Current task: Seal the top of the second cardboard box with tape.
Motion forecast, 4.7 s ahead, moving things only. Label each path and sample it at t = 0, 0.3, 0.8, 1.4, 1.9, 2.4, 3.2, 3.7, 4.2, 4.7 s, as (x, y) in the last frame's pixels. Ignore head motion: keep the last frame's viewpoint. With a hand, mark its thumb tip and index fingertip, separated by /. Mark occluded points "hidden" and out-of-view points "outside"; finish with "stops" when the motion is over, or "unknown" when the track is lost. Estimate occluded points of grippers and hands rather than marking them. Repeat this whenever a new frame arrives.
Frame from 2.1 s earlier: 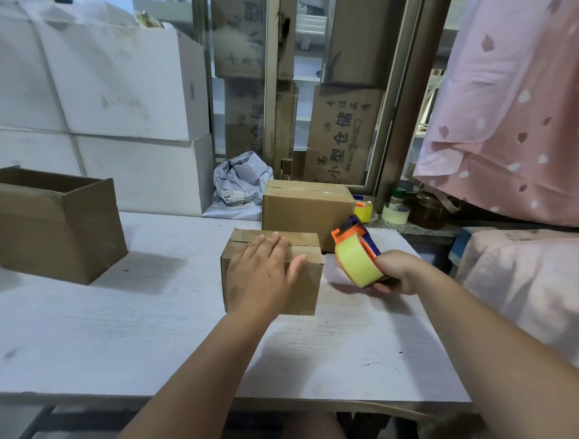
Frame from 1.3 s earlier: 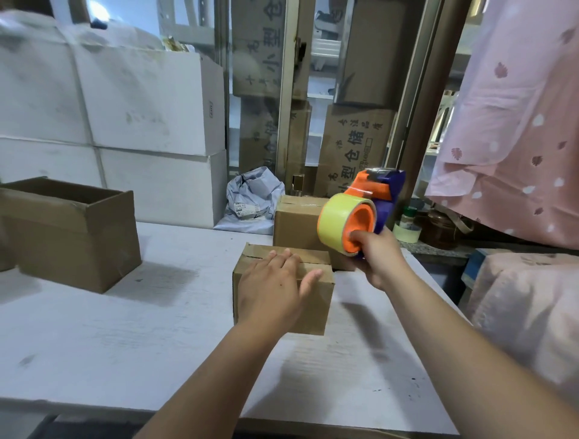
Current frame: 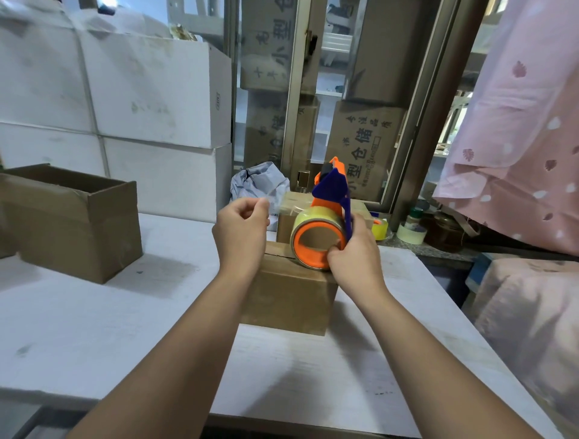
orange and purple tape dispenser with tape roll: (324, 220) (301, 216) (288, 220) (301, 226) (284, 232) (284, 232) (284, 232) (284, 232) (279, 229) (279, 237)
left hand: (262, 196)/(272, 204) (237, 214)/(247, 220) (227, 234)/(236, 242) (232, 243)/(245, 249) (233, 255)/(235, 265) (231, 254)/(235, 269) (225, 274)/(225, 262) (255, 256)/(233, 245) (273, 233)/(269, 224) (273, 246)/(270, 247)
right hand: (331, 245)/(343, 209) (319, 247)/(317, 211) (305, 228)/(311, 202) (313, 240)/(316, 211) (298, 232)/(301, 202) (302, 234)/(303, 202) (303, 236)/(305, 204) (298, 226)/(303, 203) (293, 232)/(311, 193) (276, 234)/(245, 200)

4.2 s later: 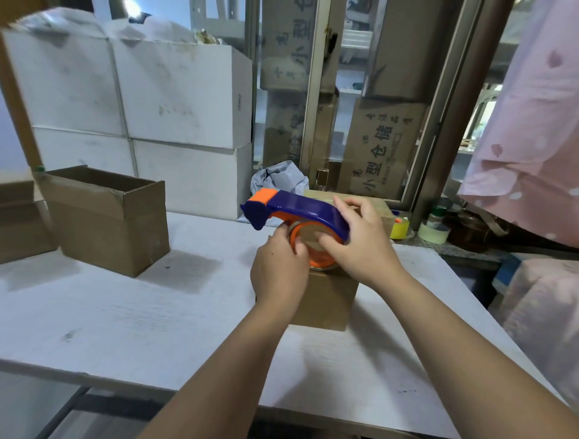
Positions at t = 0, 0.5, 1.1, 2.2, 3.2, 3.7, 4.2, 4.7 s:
small brown cardboard box: (308, 284) (310, 288) (312, 291) (311, 290) (317, 290) (316, 290) (321, 290) (313, 287)
orange and purple tape dispenser with tape roll: (301, 226) (301, 234) (314, 233) (331, 216) (373, 222) (398, 243) (403, 265) (389, 272)
left hand: (296, 230)/(291, 221) (295, 243)/(292, 244) (312, 240)/(301, 237) (334, 260)/(298, 238) (336, 266)/(305, 230) (340, 268)/(312, 240) (342, 273)/(327, 242) (346, 259)/(309, 252)
right hand: (315, 229)/(333, 191) (299, 231)/(268, 198) (322, 228)/(309, 204) (347, 233)/(339, 203) (385, 242)/(382, 206) (418, 255)/(402, 218) (425, 287)/(409, 248) (398, 298)/(397, 258)

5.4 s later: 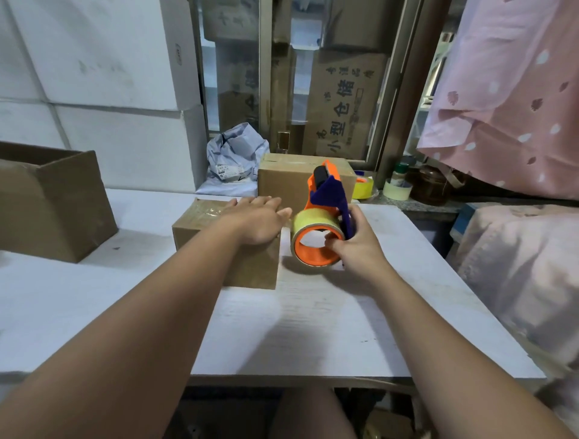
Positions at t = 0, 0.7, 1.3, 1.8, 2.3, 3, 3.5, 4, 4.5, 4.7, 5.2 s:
orange and purple tape dispenser with tape roll: (322, 218) (341, 239) (342, 244) (344, 238) (339, 218) (337, 220) (353, 229) (351, 264) (346, 270) (349, 260) (320, 202)
left hand: (288, 205)/(279, 194) (289, 206)/(278, 194) (286, 205)/(277, 201) (309, 200)/(296, 212) (288, 244)/(282, 213) (300, 250)/(281, 230) (315, 250)/(297, 207) (306, 258)/(300, 203) (287, 235)/(286, 217) (270, 212)/(272, 203) (269, 204)/(261, 185)
right hand: (325, 239)/(330, 209) (352, 258)/(348, 230) (367, 248)/(344, 223) (361, 228)/(334, 213) (346, 203)/(321, 193) (334, 199)/(323, 200) (355, 210)/(335, 214) (374, 266)/(355, 268) (367, 279)/(346, 285) (360, 276)/(333, 278) (324, 225)/(320, 195)

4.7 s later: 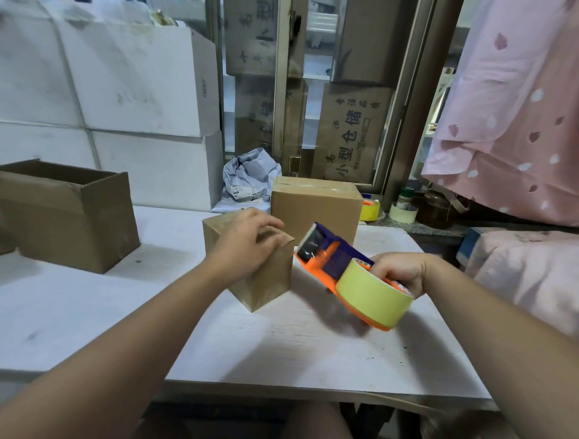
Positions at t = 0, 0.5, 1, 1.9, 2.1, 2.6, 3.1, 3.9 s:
orange and purple tape dispenser with tape roll: (356, 279) (330, 223) (311, 199) (287, 206) (289, 195) (290, 204) (279, 204) (291, 201)
left hand: (284, 231)/(286, 223) (284, 224)/(277, 207) (296, 204)/(294, 197) (249, 200)/(261, 197) (245, 198)/(253, 202) (239, 202)/(256, 207) (232, 211)/(245, 218) (229, 192)/(228, 202)
right hand: (367, 294)/(341, 296) (333, 245)/(330, 217) (319, 228)/(326, 193) (278, 225)/(303, 184) (287, 209)/(303, 172) (301, 214)/(298, 174) (295, 211)/(288, 176) (306, 215)/(304, 186)

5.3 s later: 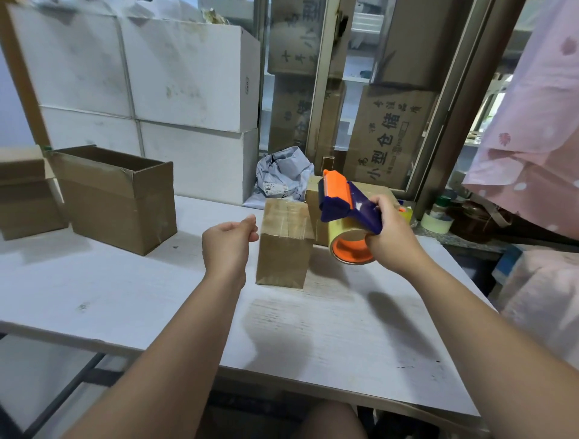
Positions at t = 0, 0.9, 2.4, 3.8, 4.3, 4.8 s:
small brown cardboard box: (285, 243) (285, 243) (282, 243) (272, 240) (272, 240) (274, 236)
orange and purple tape dispenser with tape roll: (349, 221) (345, 232) (330, 242) (358, 250) (348, 257) (348, 243)
left hand: (251, 213)/(257, 226) (251, 226)/(257, 239) (263, 259)/(254, 217) (279, 237)/(281, 222) (280, 238)/(278, 225) (306, 263)/(298, 211)
right hand: (364, 238)/(360, 208) (359, 248)/(354, 220) (344, 262)/(336, 237) (371, 266)/(369, 244) (371, 257)/(352, 232) (364, 236)/(341, 218)

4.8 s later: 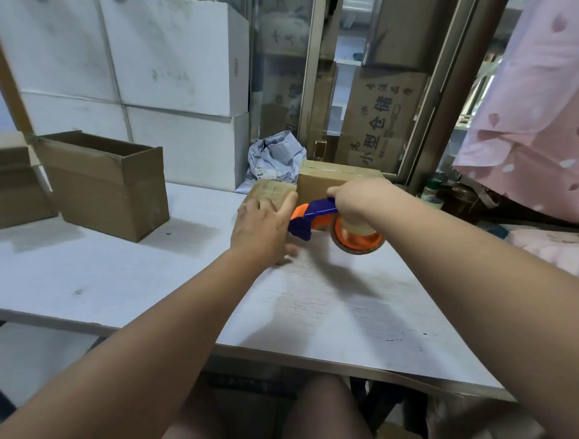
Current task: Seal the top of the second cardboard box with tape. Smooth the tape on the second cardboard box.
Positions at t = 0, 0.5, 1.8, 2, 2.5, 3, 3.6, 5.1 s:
small brown cardboard box: (267, 219) (272, 218) (278, 220) (278, 221) (275, 217) (281, 223) (277, 222) (275, 222)
orange and purple tape dispenser with tape roll: (339, 224) (341, 213) (355, 266) (355, 260) (355, 253) (360, 254) stops
left hand: (299, 245)/(290, 195) (300, 241)/(295, 213) (313, 241)/(305, 230) (306, 219)/(307, 224) (297, 234)/(312, 188) (272, 193)/(281, 151) (252, 215)/(258, 201) (260, 219)/(257, 214)
right hand: (355, 217)/(332, 201) (344, 193)/(336, 192) (371, 276)/(358, 279) (369, 280)/(355, 278) (364, 252)/(362, 247) (341, 214)/(320, 188) (308, 219)/(296, 207) (291, 227)/(296, 215)

